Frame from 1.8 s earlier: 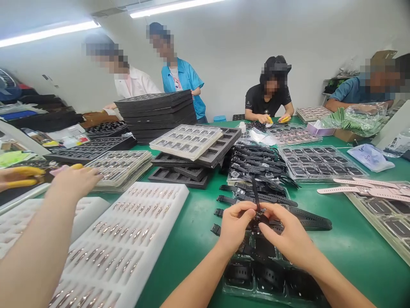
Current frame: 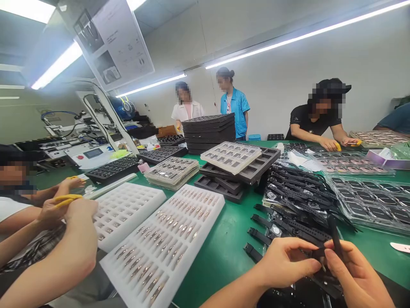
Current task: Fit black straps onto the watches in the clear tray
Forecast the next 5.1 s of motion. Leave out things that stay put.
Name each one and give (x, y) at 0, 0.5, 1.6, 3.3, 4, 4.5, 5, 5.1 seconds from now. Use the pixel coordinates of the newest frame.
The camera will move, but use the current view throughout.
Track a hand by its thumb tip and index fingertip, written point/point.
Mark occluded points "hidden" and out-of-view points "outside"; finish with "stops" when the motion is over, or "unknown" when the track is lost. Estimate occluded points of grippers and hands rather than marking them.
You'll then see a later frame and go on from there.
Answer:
black watch with black strap: (324, 257) (320, 254) (315, 250) (310, 256) (309, 249) (308, 248) (307, 250) (310, 257)
left hand: (328, 272)/(321, 254) (322, 269)/(314, 247) (315, 257)/(307, 242) (329, 277)/(314, 251) (319, 257)/(308, 241) (310, 254)/(308, 239) (303, 254)/(314, 252) (301, 257)/(316, 255)
right hand: (324, 250)/(323, 245) (326, 252)/(331, 222) (332, 246)/(321, 244) (315, 259)/(312, 255) unknown

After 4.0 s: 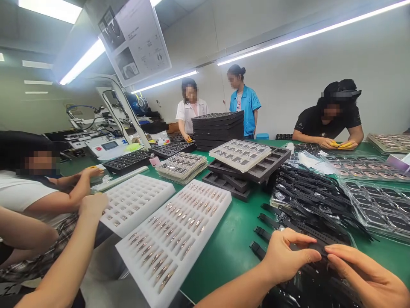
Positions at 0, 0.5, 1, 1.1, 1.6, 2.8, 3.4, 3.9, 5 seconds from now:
black watch with black strap: (320, 252) (320, 248) (320, 252) (323, 259) (321, 256) (279, 223) (287, 225) (290, 231) (290, 231)
black watch with black strap: (260, 252) (260, 252) (260, 252) (260, 252) (260, 252) (260, 252) (260, 252) (322, 256) (309, 240)
left hand: (331, 260)/(319, 243) (320, 257)/(319, 242) (314, 256)/(325, 255) (312, 259)/(327, 258) (307, 255)/(321, 255) (270, 217)/(268, 207) (284, 211)/(284, 206) (311, 268)/(321, 246) (309, 236)/(309, 230)

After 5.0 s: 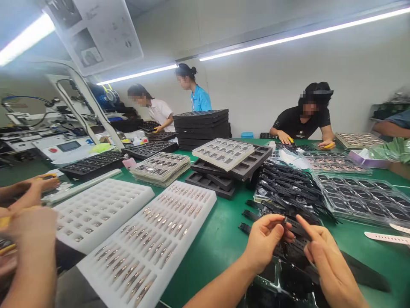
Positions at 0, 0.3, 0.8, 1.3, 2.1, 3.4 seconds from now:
black watch with black strap: (288, 233) (295, 236) (291, 240) (299, 259) (312, 269) (301, 237)
left hand: (287, 229)/(288, 223) (290, 232)/(290, 223) (289, 230)/(293, 224) (302, 244)/(308, 251) (313, 264)/(319, 282) (297, 251)/(301, 237)

